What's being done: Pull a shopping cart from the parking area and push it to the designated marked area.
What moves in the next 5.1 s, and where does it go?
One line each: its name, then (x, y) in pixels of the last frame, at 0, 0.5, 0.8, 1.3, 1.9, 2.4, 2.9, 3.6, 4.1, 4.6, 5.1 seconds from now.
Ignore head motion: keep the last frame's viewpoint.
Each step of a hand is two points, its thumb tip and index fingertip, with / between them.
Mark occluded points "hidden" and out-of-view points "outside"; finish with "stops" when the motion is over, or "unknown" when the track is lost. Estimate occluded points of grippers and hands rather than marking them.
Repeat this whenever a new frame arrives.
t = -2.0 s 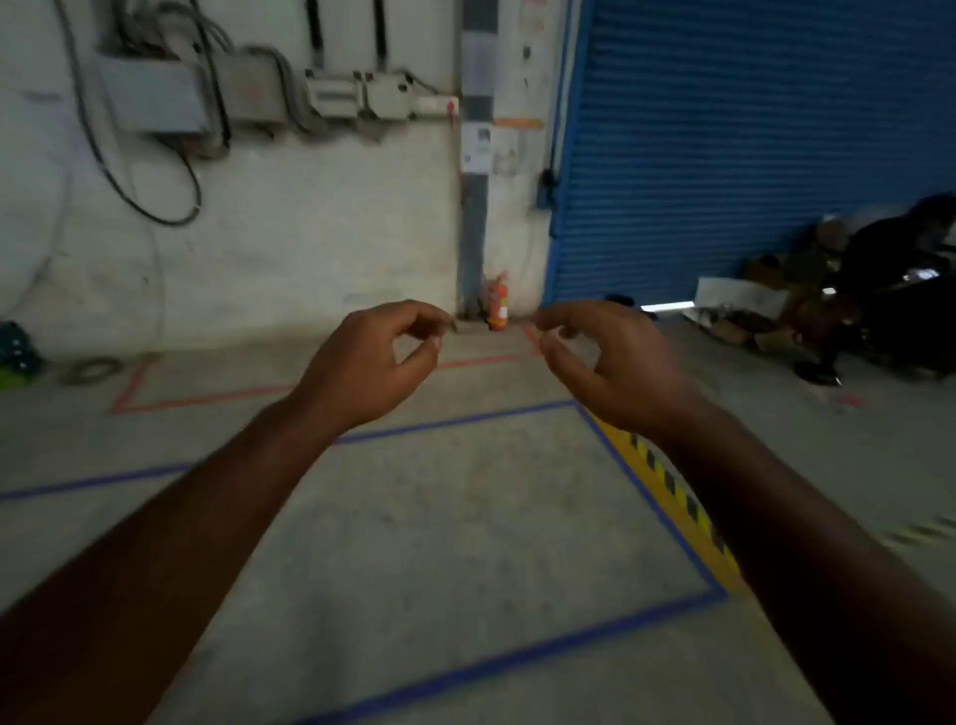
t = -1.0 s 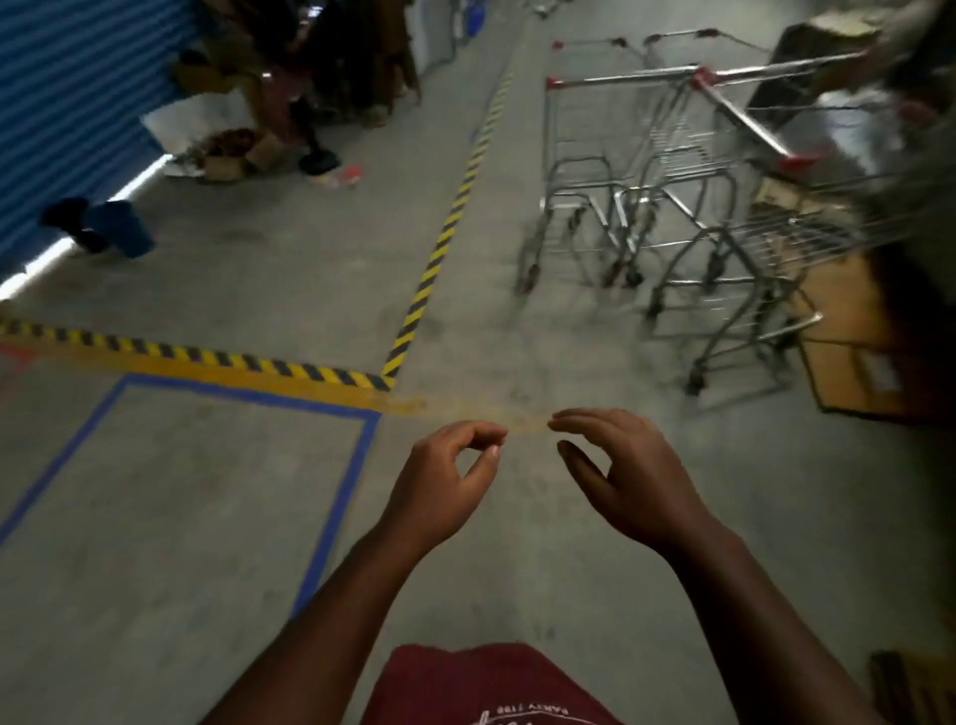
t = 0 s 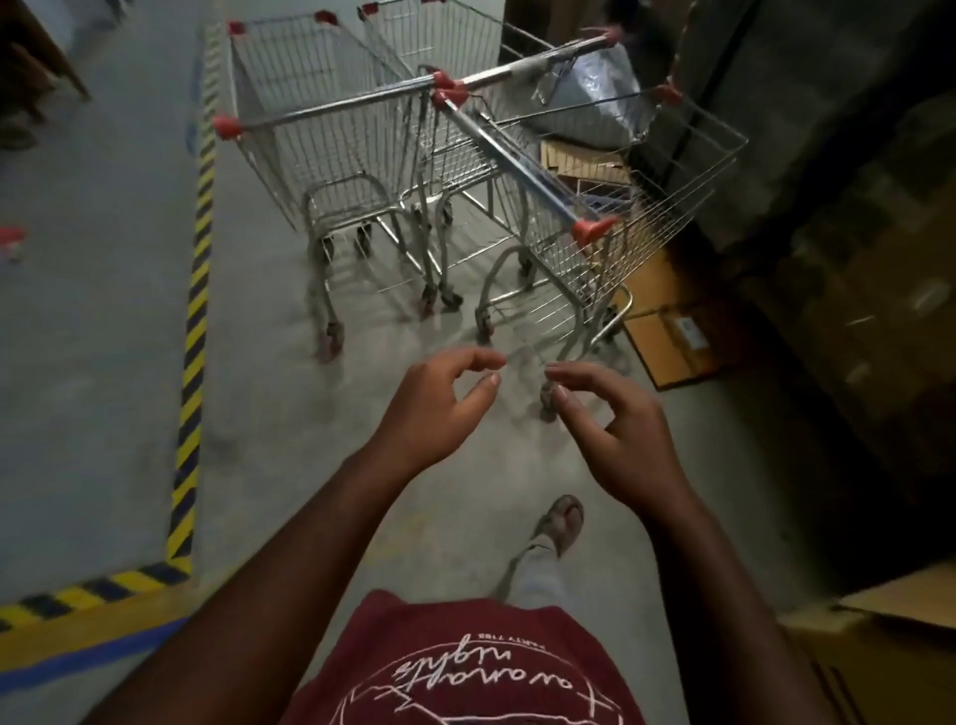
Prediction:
wire shopping cart with one red front corner: (590, 217) (590, 217) (590, 217) (564, 223) (570, 216) (599, 219) (624, 231) (634, 285) (632, 349) (607, 437) (552, 565)
left hand: (491, 376)/(501, 361) (649, 206)/(659, 192) (659, 158)/(657, 146) (622, 211)/(610, 209) (674, 217)/(652, 235) (664, 203)/(628, 220) (711, 249)/(667, 222) (774, 372)/(711, 345) (829, 537)/(750, 501) outside outside
right hand: (559, 390)/(548, 371) (720, 169)/(711, 148) (708, 135)/(698, 124) (647, 177)/(641, 188) (699, 203)/(685, 209) (715, 203)/(703, 208) (711, 282)/(735, 233) (806, 364)/(790, 351) (853, 521)/(833, 502) outside/(876, 692) outside

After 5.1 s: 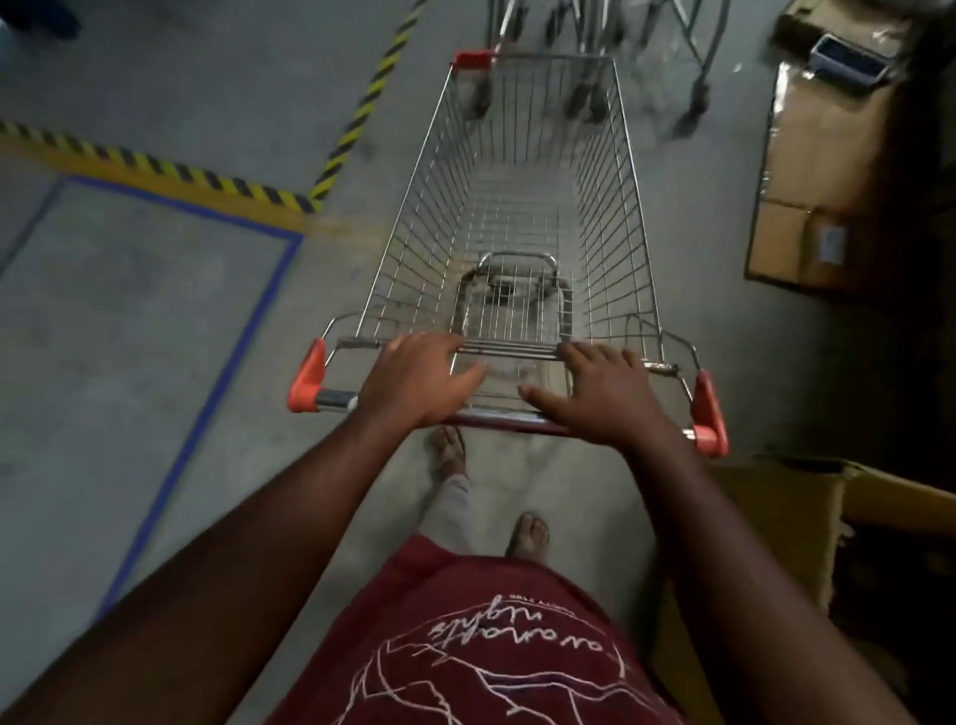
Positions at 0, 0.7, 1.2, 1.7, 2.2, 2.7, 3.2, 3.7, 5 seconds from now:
wire shopping cart with one red front corner: (518, 232) (307, 379) (71, 550) outside outside outside outside outside outside
left hand: (482, 363)/(462, 339) (311, 554)/(300, 519) (111, 700)/(122, 672) (37, 677)/(71, 658) outside outside outside outside outside
right hand: (523, 384)/(553, 349) (375, 513)/(384, 491) (237, 631)/(268, 562) (169, 569)/(208, 538) (64, 448)/(110, 416) outside/(27, 338) outside outside outside

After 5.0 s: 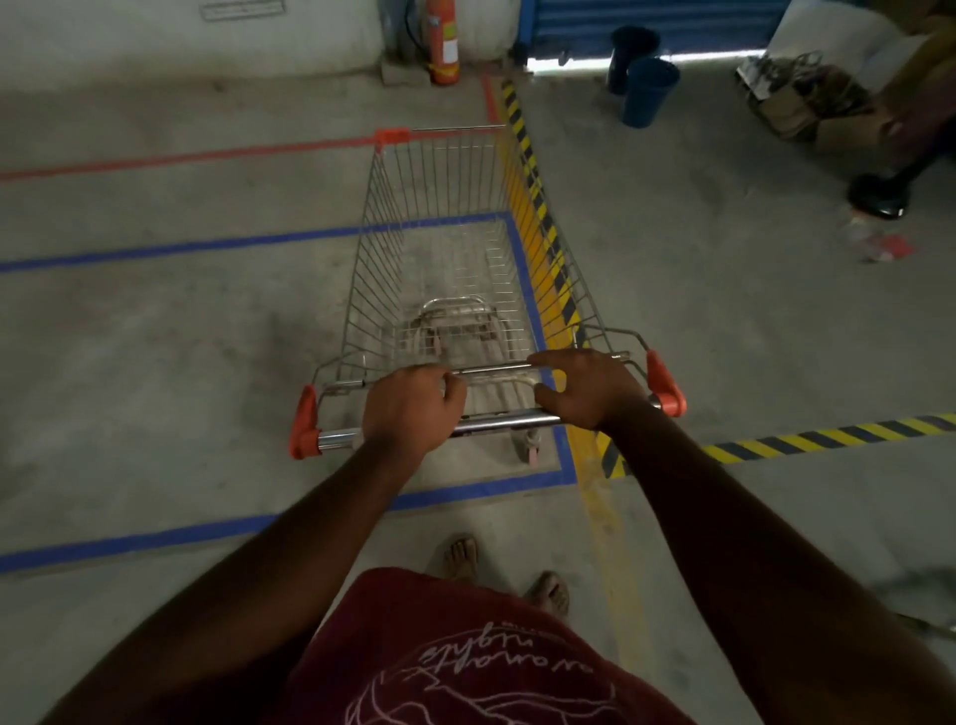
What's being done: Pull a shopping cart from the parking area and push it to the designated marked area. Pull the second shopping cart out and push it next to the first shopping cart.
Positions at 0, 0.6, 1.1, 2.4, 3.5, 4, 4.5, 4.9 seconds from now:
wire shopping cart with one red front corner: (456, 262) (455, 267) (460, 270) hidden hidden (472, 350) stops
wire shopping cart with chrome handle: (929, 625) (929, 625) (929, 625) (929, 625) outside outside outside outside
left hand: (451, 374)/(445, 379) (458, 366)/(447, 365) (497, 377)/(490, 357) outside outside outside outside outside
right hand: (535, 389)/(529, 358) (537, 384)/(532, 359) (590, 367)/(582, 358) outside outside outside outside outside

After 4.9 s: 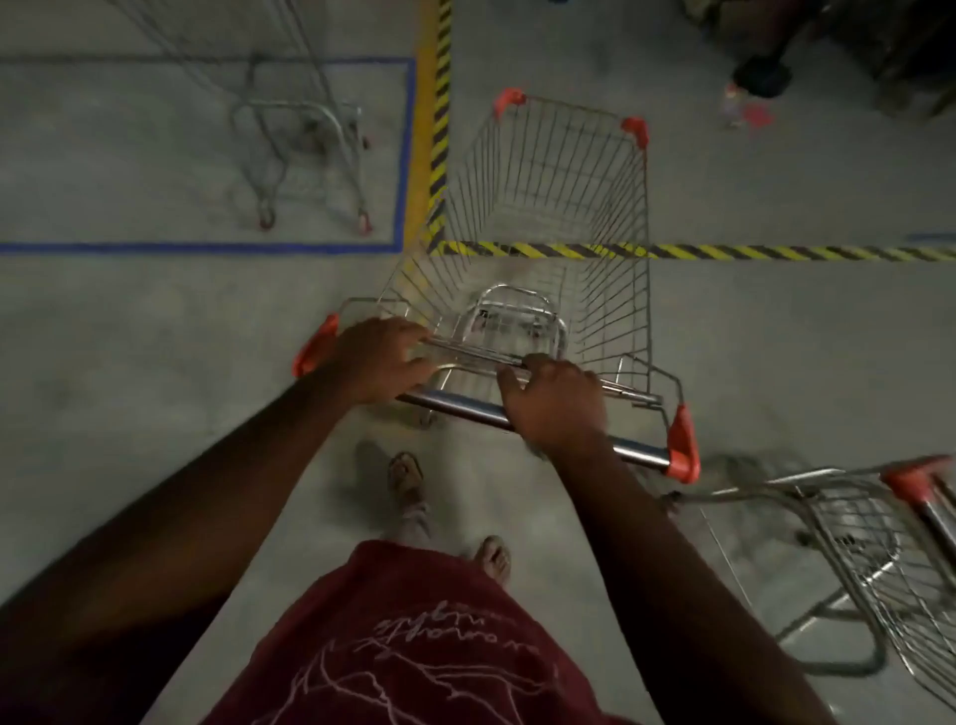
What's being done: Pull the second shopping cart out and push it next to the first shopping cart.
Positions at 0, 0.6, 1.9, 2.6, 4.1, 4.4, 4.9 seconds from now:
wire shopping cart with chrome handle: (538, 254) (307, 297) outside outside outside outside outside
left hand: (435, 359)/(432, 328) (166, 448)/(179, 430) outside outside outside outside outside
right hand: (503, 369)/(528, 373) (258, 452)/(308, 430) outside outside outside outside outside

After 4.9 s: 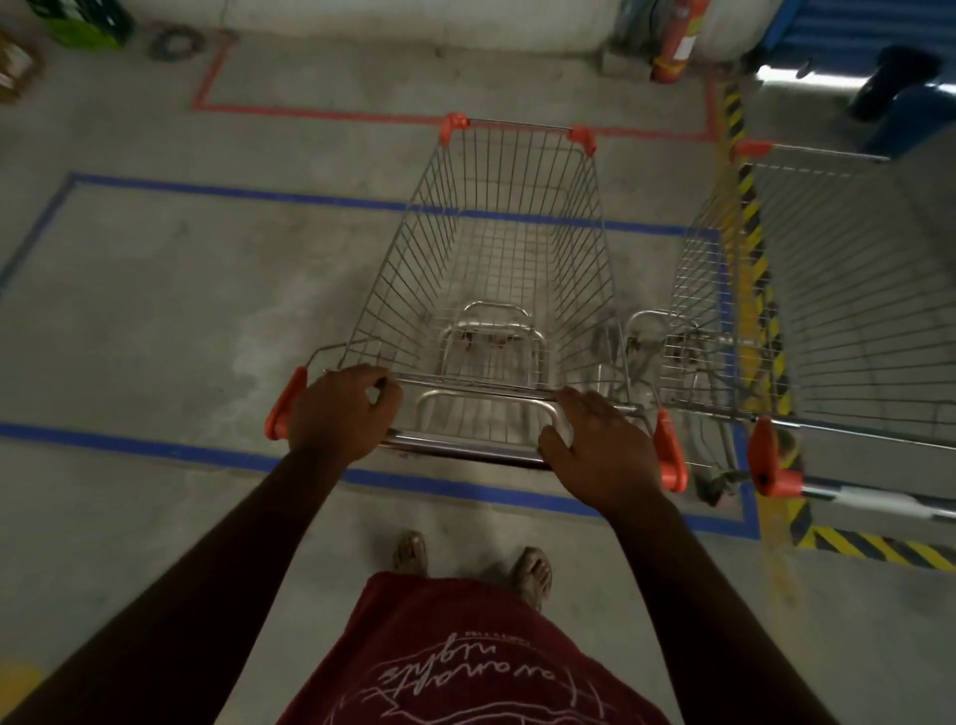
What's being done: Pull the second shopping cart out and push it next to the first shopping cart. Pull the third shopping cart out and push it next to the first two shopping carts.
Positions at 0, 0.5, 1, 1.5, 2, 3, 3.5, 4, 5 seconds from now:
wire shopping cart with chrome handle: (497, 277) (520, 277) (523, 276) (523, 279) (507, 358) stops
left hand: (390, 375)/(386, 370) (426, 370)/(423, 371) (447, 379)/(440, 375) (512, 405)/(508, 367) (663, 553)/(690, 519) outside outside unknown
right hand: (546, 425)/(560, 390) (581, 429)/(591, 402) (601, 428)/(611, 402) (614, 423)/(612, 395) (723, 565)/(740, 517) outside unknown

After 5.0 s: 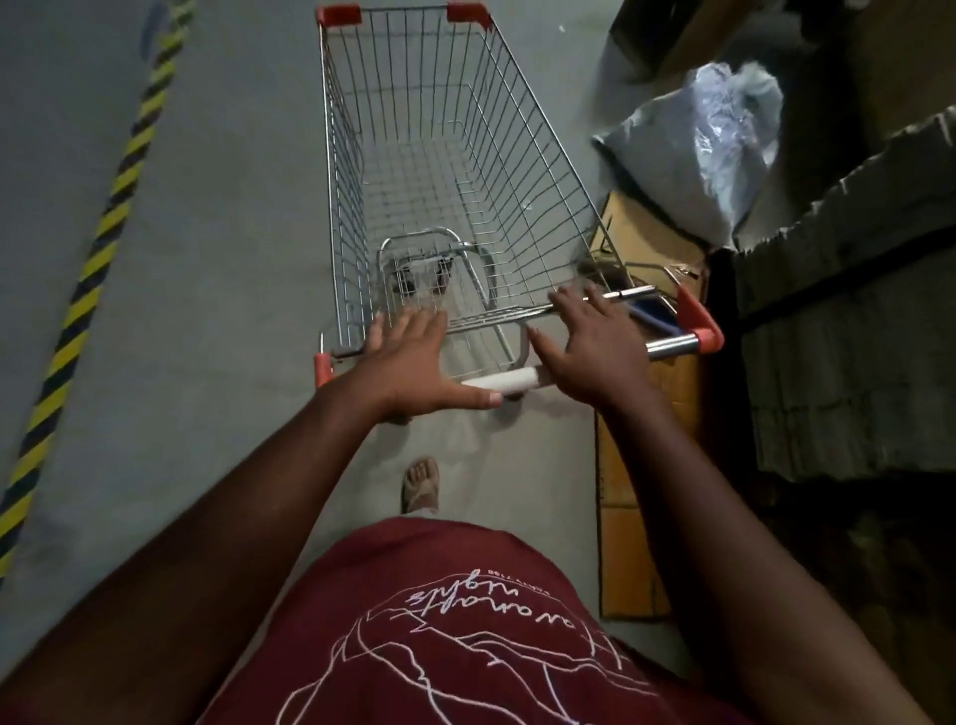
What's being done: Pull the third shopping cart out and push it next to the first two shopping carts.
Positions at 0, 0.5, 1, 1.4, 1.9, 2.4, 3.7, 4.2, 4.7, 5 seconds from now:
wire shopping cart with white-banded handle: (441, 209) (433, 220) (453, 417) (438, 677) outside outside hidden hidden hidden hidden
left hand: (500, 395)/(443, 304) (496, 411)/(437, 332) (605, 603)/(491, 517) outside/(516, 719) outside outside unknown
right hand: (532, 323)/(551, 285) (509, 350)/(521, 316) (579, 506)/(557, 451) (591, 675)/(560, 606) outside outside unknown

